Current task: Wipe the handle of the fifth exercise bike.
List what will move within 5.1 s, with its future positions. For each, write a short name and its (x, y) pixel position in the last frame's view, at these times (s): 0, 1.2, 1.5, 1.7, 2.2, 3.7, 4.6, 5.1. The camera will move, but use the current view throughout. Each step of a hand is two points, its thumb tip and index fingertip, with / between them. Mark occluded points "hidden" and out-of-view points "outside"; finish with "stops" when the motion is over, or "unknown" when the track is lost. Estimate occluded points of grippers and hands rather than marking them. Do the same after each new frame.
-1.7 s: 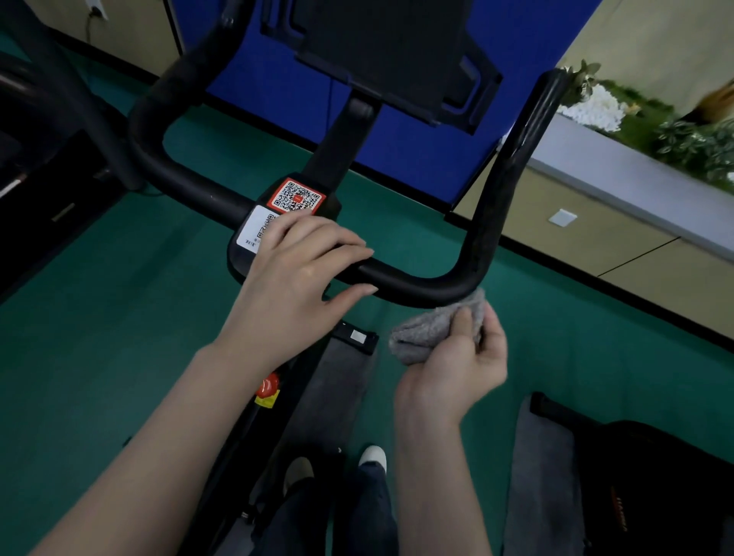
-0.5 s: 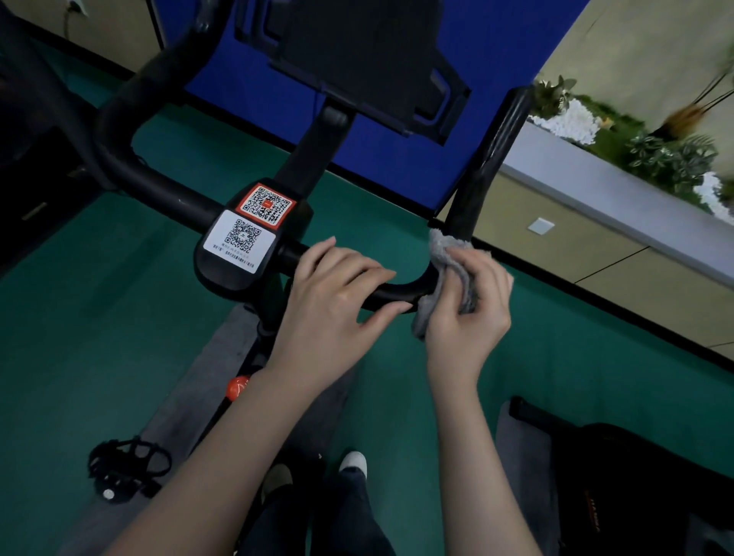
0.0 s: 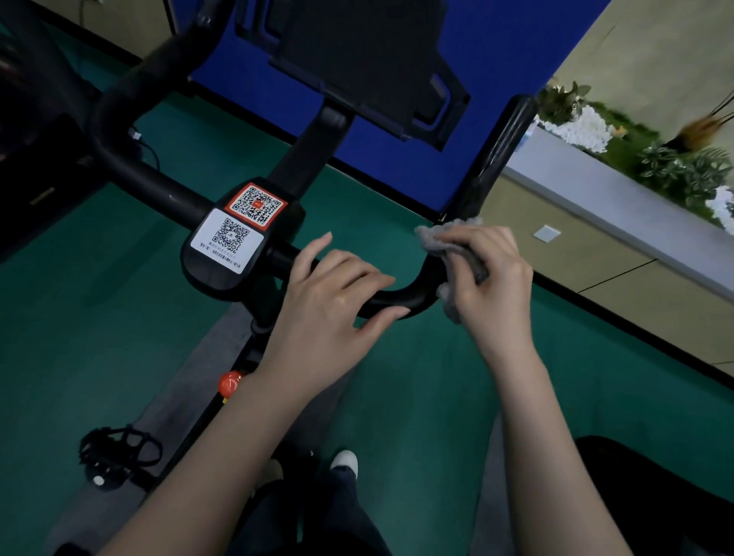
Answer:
gray cleaning cloth: (454, 258) (453, 221) (451, 226) (439, 238) (472, 242) (433, 287) (494, 196) (468, 195)
left hand: (403, 301)/(388, 281) (432, 299)/(407, 283) (439, 297)/(413, 284) (439, 294)/(415, 283) (440, 293)/(417, 278) (451, 274)/(431, 254) (460, 264)/(444, 240) (469, 251)/(442, 239)
right hand: (452, 249)/(436, 242) (457, 218)/(437, 219) (446, 220)/(429, 226) (441, 231)/(424, 240) (474, 243)/(473, 228) (442, 253)/(426, 243) (491, 191)/(489, 180) (461, 195)/(452, 198)

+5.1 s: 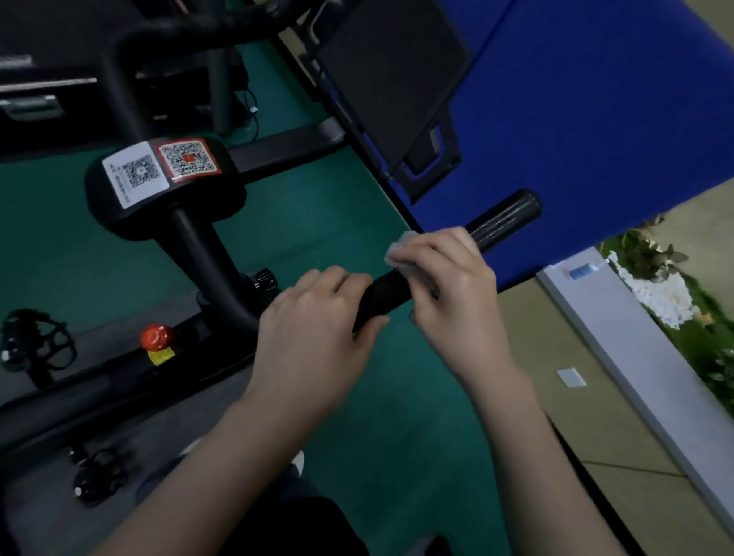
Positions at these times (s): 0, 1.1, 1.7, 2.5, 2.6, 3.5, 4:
gray cleaning cloth: (413, 261) (468, 212) (504, 217) (540, 199) (540, 209) (475, 268) (464, 268)
left hand: (383, 320)/(364, 293) (435, 284)/(412, 257) (431, 285)/(424, 256) (447, 270)/(444, 239) (448, 270)/(445, 239) (441, 274)/(444, 244) (426, 287)/(439, 244)
right hand: (405, 257)/(396, 256) (472, 209)/(462, 212) (497, 230)/(491, 217) (553, 173)/(548, 163) (556, 188)/(554, 178) (512, 241)/(505, 238) (507, 248)/(499, 243)

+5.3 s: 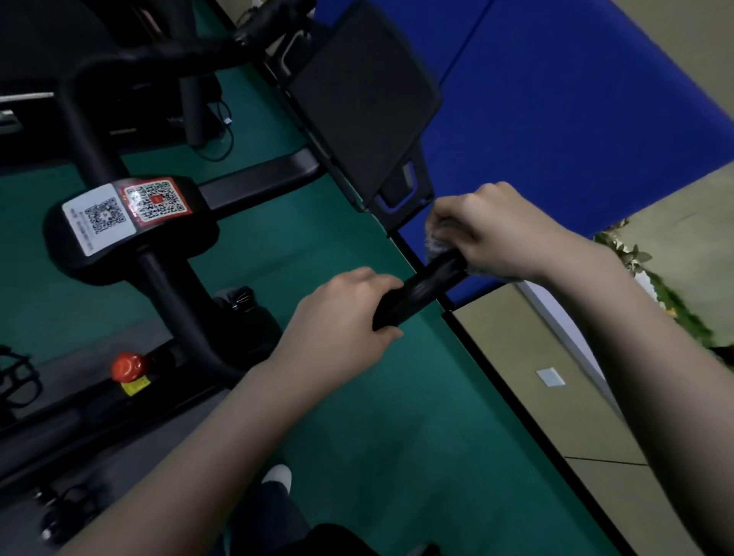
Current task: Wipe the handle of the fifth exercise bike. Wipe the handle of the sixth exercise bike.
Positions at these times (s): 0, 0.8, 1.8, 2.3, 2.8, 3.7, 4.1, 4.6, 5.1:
gray cleaning cloth: (442, 242) (392, 282) (540, 512) outside (632, 524) (606, 305) (605, 261) (531, 176) (472, 105)
left hand: (404, 326)/(406, 278) (391, 327)/(380, 289) (502, 441)/(504, 394) (566, 553)/(562, 500) (533, 442)/(520, 404) (535, 289)/(517, 268) (545, 256)/(526, 237) (480, 189)/(457, 180) (426, 131)/(403, 126)
right hand: (438, 227)/(433, 240) (394, 269)/(389, 276) (569, 486)/(570, 482) outside (647, 510)/(655, 505) (611, 292)/(608, 285) (608, 246)/(608, 242) (528, 163)/(528, 158) (469, 91)/(468, 85)

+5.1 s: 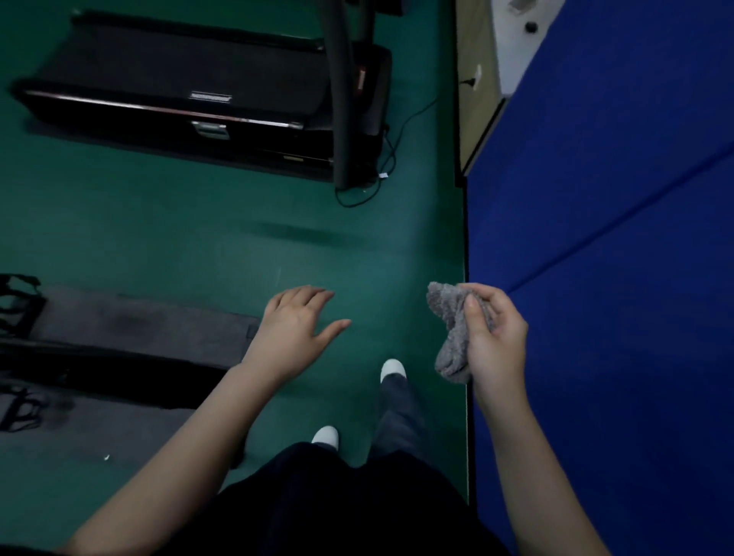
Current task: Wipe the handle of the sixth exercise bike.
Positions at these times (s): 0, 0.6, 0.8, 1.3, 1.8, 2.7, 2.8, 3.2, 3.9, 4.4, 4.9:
gray cleaning cloth: (452, 327) (439, 163) (397, 140) (290, 63) (186, 32) (42, 26) (12, 29) outside outside outside outside
left hand: (345, 320)/(330, 290) (347, 204)/(319, 191) (312, 190)/(284, 184) (229, 106)/(203, 105) (163, 105)/(134, 117) (41, 104)/(18, 132) (11, 103)/outside outside outside outside/(5, 165) outside/(25, 147)
right hand: (469, 298)/(458, 289) (440, 139)/(430, 134) (395, 119)/(385, 114) (285, 42)/(273, 40) (167, 17)/(155, 14) (13, 20)/(4, 18) outside outside outside outside outside

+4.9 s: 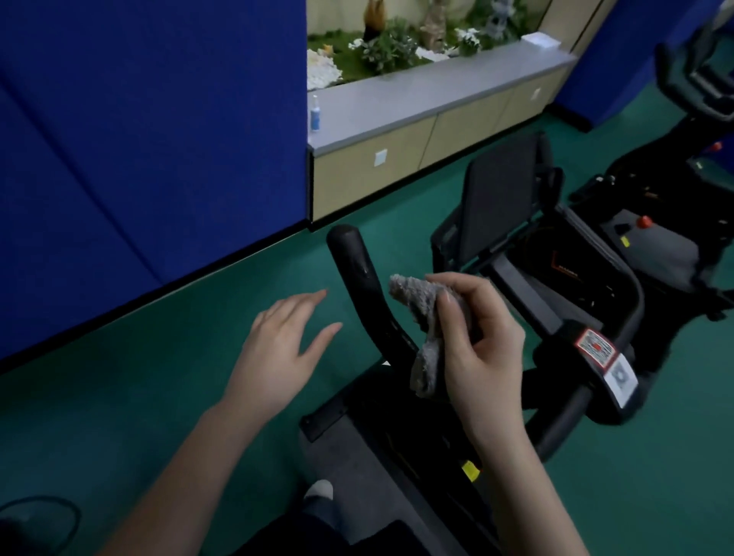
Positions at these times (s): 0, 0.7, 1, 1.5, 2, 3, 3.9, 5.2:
gray cleaning cloth: (427, 328) (358, 256) (378, 297) (362, 290) (351, 281) (380, 290) (343, 305) (373, 352)
left hand: (338, 324)/(328, 288) (353, 289)/(339, 259) (355, 292)/(335, 254) (359, 311)/(355, 288) (362, 315)/(357, 297) (362, 315)/(352, 296) (374, 331)/(370, 317) (364, 349)/(362, 325)
right hand: (443, 291)/(426, 286) (361, 220)/(347, 226) (383, 278)/(373, 266) (373, 291)/(361, 279) (363, 282)/(349, 275) (368, 249)/(352, 262) (349, 304)/(337, 315) (375, 345)/(361, 353)

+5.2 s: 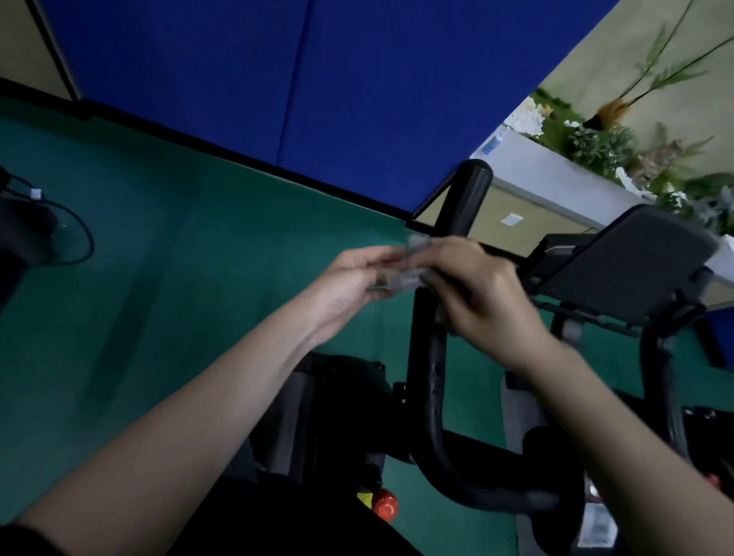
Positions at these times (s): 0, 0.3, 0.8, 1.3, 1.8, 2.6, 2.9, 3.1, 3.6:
gray cleaning cloth: (415, 272) (443, 303) (452, 293) (451, 318) (444, 351) (445, 410) (439, 367) (453, 430) (445, 394)
left hand: (403, 277)/(419, 257) (404, 237)/(421, 218) (476, 238)/(474, 223) (473, 246)/(460, 239) (470, 259)/(453, 262) (457, 301)/(447, 302) (462, 307)/(455, 304) (461, 312)/(446, 308) (466, 310)/(446, 309)
right hand: (424, 266)/(406, 265) (457, 306)/(439, 297) (474, 271)/(465, 261) (459, 304)/(445, 298) (455, 355)/(465, 349) (453, 414)/(464, 408) (439, 380)/(451, 364) (460, 431)/(472, 423) (465, 381)/(453, 372)

